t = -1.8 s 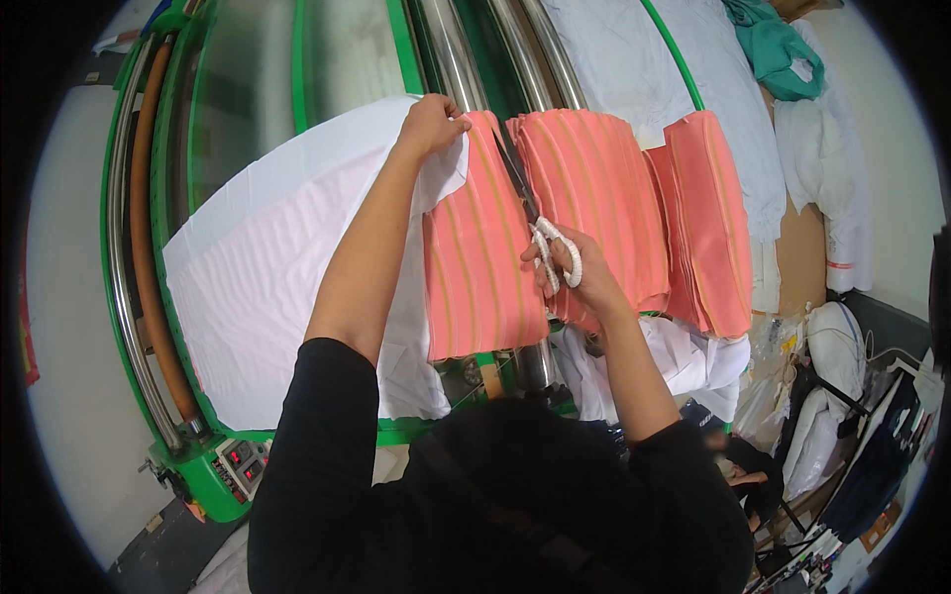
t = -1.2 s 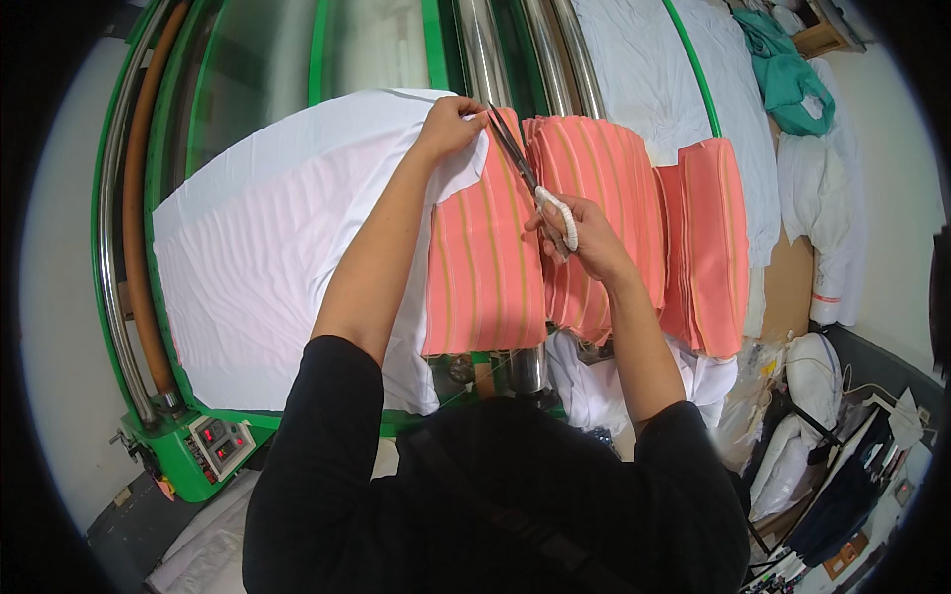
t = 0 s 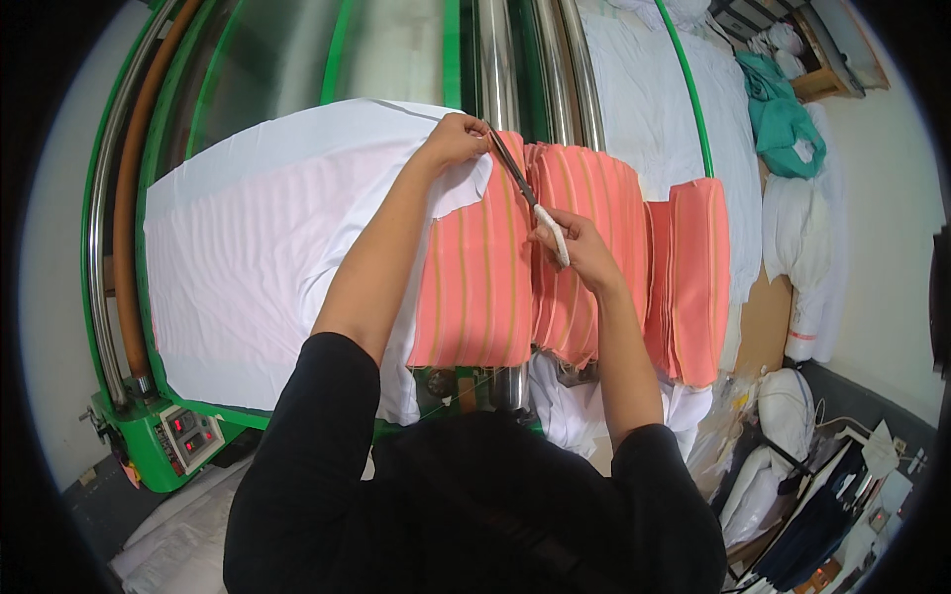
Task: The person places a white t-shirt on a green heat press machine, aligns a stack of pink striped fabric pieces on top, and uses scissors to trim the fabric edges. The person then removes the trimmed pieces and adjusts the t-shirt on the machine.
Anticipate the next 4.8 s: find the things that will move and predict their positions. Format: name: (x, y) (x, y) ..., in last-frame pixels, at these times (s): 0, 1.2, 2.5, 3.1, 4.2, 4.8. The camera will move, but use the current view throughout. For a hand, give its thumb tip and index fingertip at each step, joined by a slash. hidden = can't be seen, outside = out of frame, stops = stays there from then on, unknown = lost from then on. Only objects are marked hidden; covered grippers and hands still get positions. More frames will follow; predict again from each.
white-handled scissors: (536, 208) (515, 394) (523, 119) (521, 114) (533, 95) (548, 127)
long pink striped fabric strip: (475, 267) (475, 275) (479, 270) (489, 271) (484, 265) (486, 284)
pink striped fabric piece: (591, 208) (591, 208) (553, 284) (556, 283) (563, 267) (565, 277)
left hand: (493, 144)/(491, 141) (337, 279)/(324, 257) (505, 428)/(498, 424) (461, 440)/(453, 457) (483, 410)/(468, 408) (514, 154)/(510, 146)
right hand: (536, 227)/(530, 219) (539, 436)/(535, 382) (507, 129)/(544, 119) (514, 115)/(540, 116) (518, 126)/(541, 98) (524, 154)/(547, 129)

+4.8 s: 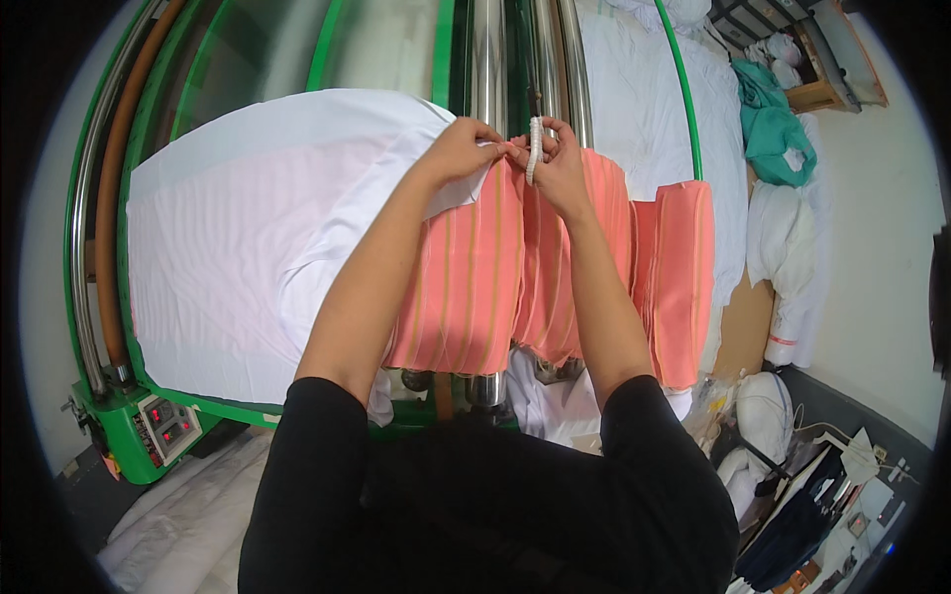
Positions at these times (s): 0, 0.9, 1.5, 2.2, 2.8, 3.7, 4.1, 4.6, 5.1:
white-handled scissors: (536, 122) (535, 140) (551, 228) (544, 216) (535, 193) (506, 117) (513, 114) stops
pink striped fabric piece: (547, 275) (593, 233) (575, 190) (575, 190) (575, 190) (580, 246) (576, 256) (572, 261) (549, 276)
left hand: (500, 148)/(496, 140) (486, 138)/(484, 128) (492, 145)/(483, 116) (491, 145)/(474, 115) (494, 150)/(469, 109) (345, 483)/(338, 492) (359, 514)/(353, 512) (484, 385)/(472, 383) (517, 395)/(506, 401)
right hand: (510, 148)/(535, 124) (503, 158)/(540, 142) (551, 247)/(547, 225) (544, 241)/(541, 215) (526, 231)/(535, 188) (487, 140)/(520, 126) (494, 128)/(526, 118) (491, 129)/(527, 115) (488, 132)/(521, 117)

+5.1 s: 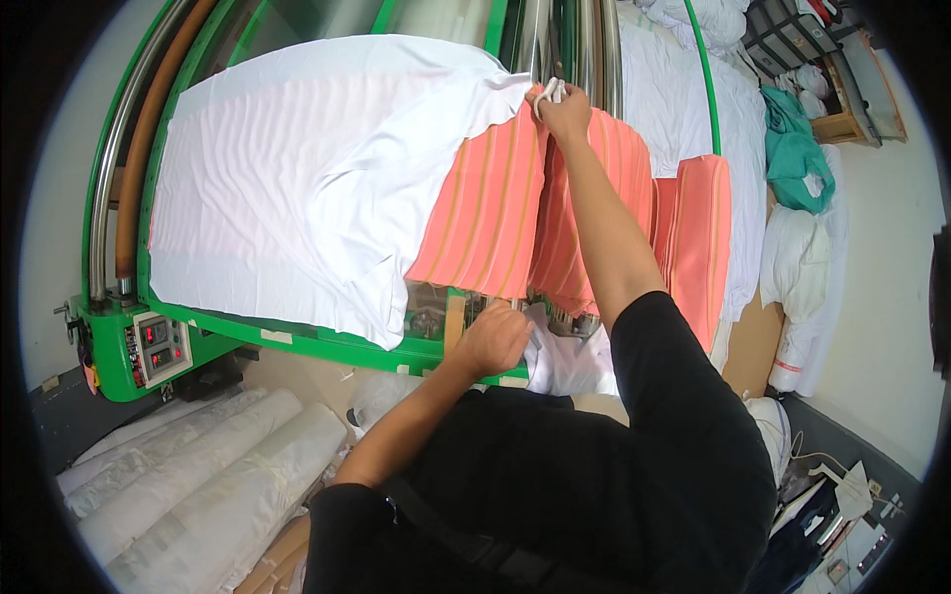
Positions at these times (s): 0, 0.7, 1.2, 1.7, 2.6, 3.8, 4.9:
white-handled scissors: (556, 82) (556, 83) (553, 85) (555, 86) (681, 116) (537, 357) (523, 329)
pink striped fabric piece: (572, 223) (563, 233) (557, 228) (558, 224) (595, 212) (605, 223) (605, 223)
left hand: (530, 329)/(518, 334) (522, 348)/(511, 353) (479, 359)/(470, 374) (361, 495)/(371, 505) (371, 447)/(369, 451) (350, 404)/(351, 403) (362, 407)/(350, 405)
right hand: (529, 92)/(560, 86) (530, 92)/(556, 89) (524, 92)/(555, 93) (528, 96)/(558, 97) (665, 128)/(677, 123) (550, 370)/(531, 352) (525, 343)/(517, 318)

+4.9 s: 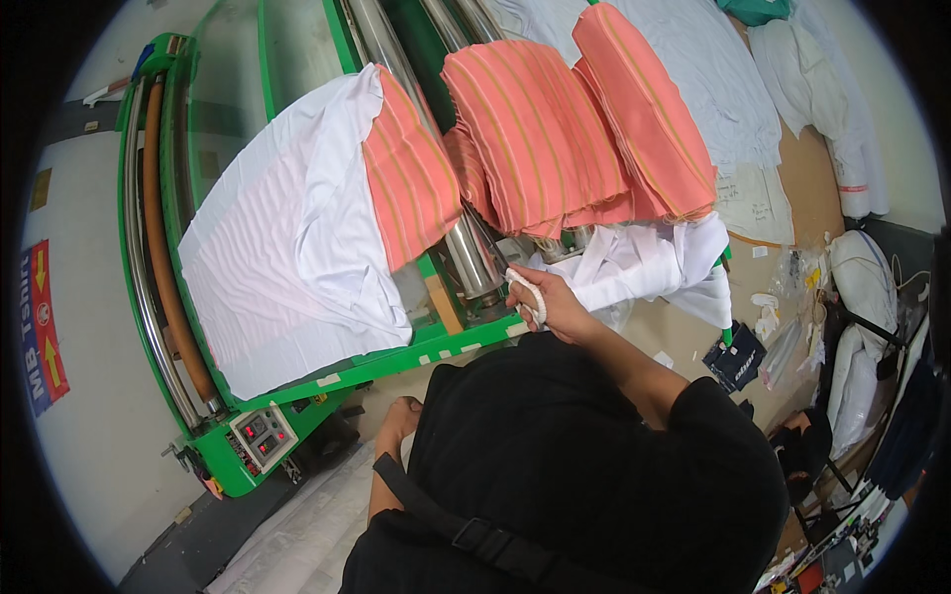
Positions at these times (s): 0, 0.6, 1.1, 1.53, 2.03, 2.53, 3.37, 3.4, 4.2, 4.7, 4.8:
white-handled scissors: (511, 275) (517, 268) (520, 276) (514, 280) (499, 276) (498, 274) (522, 258) (518, 258) (444, 326) (435, 321) (435, 321)
left hand: (427, 409)/(419, 411) (423, 407)/(419, 409) (431, 265)/(425, 237) (431, 238)/(432, 228) (422, 234)/(422, 226) (418, 236)/(416, 225) (481, 294)/(469, 258) (480, 298)/(468, 262) (284, 356)/(271, 351) (257, 330)/(242, 324) (257, 324)/(240, 319)
right hand: (512, 286)/(506, 267) (519, 281)/(514, 264) (535, 276)/(515, 290) (531, 277)/(513, 291) (513, 273)/(495, 283) (505, 281)/(490, 278) (521, 291)/(525, 248) (518, 295)/(521, 247) (492, 315)/(458, 304) (451, 293)/(448, 276) (384, 287)/(393, 266)

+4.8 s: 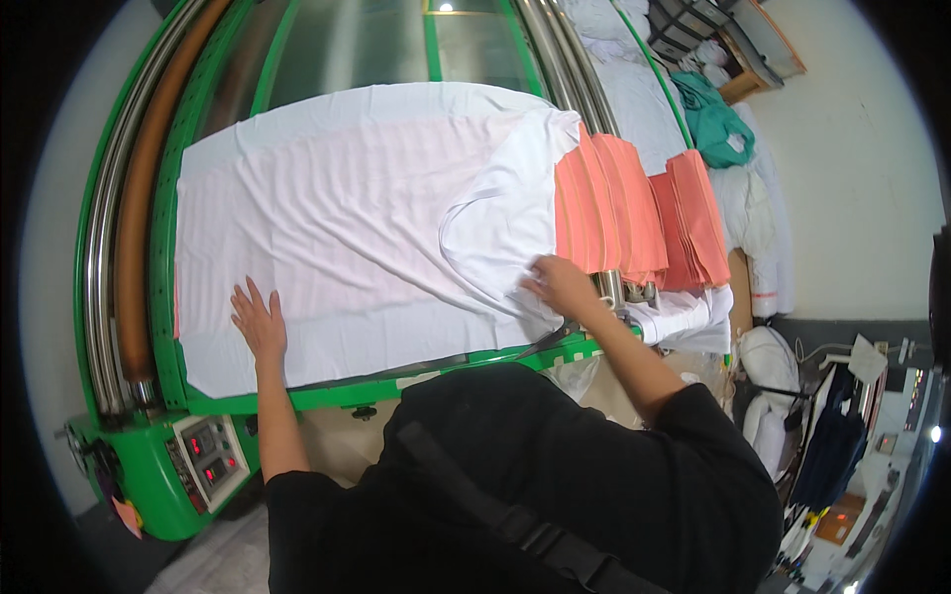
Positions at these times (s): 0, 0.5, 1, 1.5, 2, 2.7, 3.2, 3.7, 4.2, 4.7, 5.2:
white t-shirt cloth: (371, 235) (384, 232) (409, 220) (427, 220) (427, 220) (427, 220) (427, 220) (427, 220) (397, 221) (397, 228) (430, 229)
long pink striped fabric strip: (582, 211) (582, 211) (582, 211) (575, 215) (575, 214) (179, 308) stops
right hand: (530, 289)/(539, 273) (477, 284)/(487, 277) (471, 283)/(484, 266) (608, 252)/(615, 252) (605, 250)/(606, 253) (595, 245)/(605, 248) (594, 238)/(606, 239) (487, 268)/(512, 246) (549, 301)/(557, 295) (573, 142)/(580, 144) (613, 96)/(611, 96)

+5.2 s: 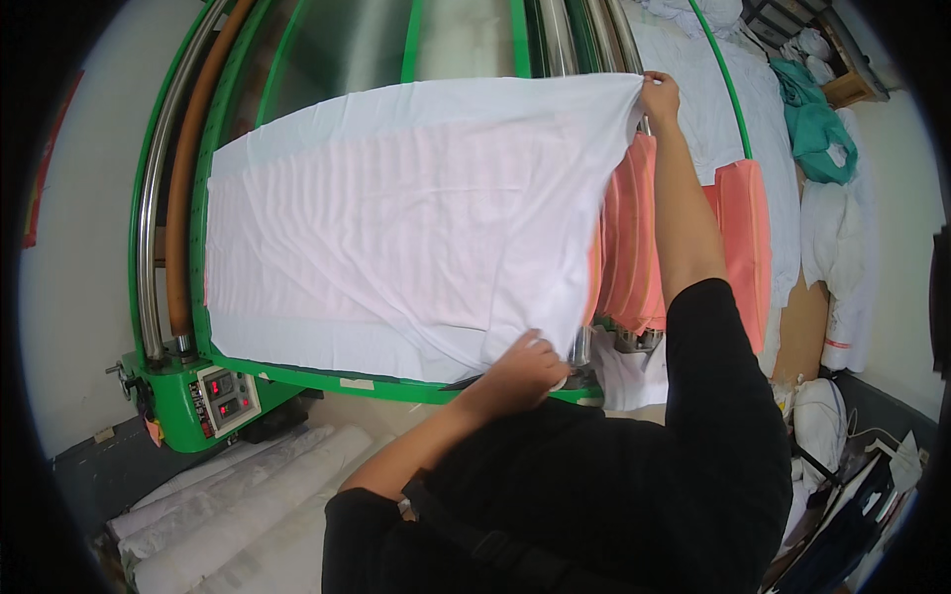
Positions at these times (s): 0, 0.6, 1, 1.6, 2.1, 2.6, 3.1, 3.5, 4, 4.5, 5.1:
white t-shirt cloth: (416, 230) (411, 232) (391, 200) (391, 200) (391, 200) (391, 200) (391, 200) (391, 200) (391, 200) (391, 200) (378, 214)
long pink striped fabric strip: (594, 267) (594, 267) (594, 267) (594, 267) (594, 267) (594, 267) (594, 267) (594, 267) (594, 267) (594, 267) (229, 254)
left hand: (548, 381)/(555, 376) (609, 376)/(623, 352) (415, 286)/(386, 261) (325, 312)/(299, 289) (281, 381)/(270, 366) (286, 425)/(289, 421) (258, 374)/(263, 370) (238, 315)/(235, 310) (264, 380)/(267, 378) (224, 325)/(218, 321) (223, 293)/(219, 292)
right hand: (642, 76)/(644, 76) (600, 93)/(615, 78) (542, 207)/(549, 158) (536, 228)/(552, 188) (323, 256)/(321, 213) (320, 254)/(316, 213) (326, 260)/(327, 215) (303, 221)/(312, 189) (253, 227)/(253, 204) (248, 182)/(243, 175) (228, 162)/(231, 161)

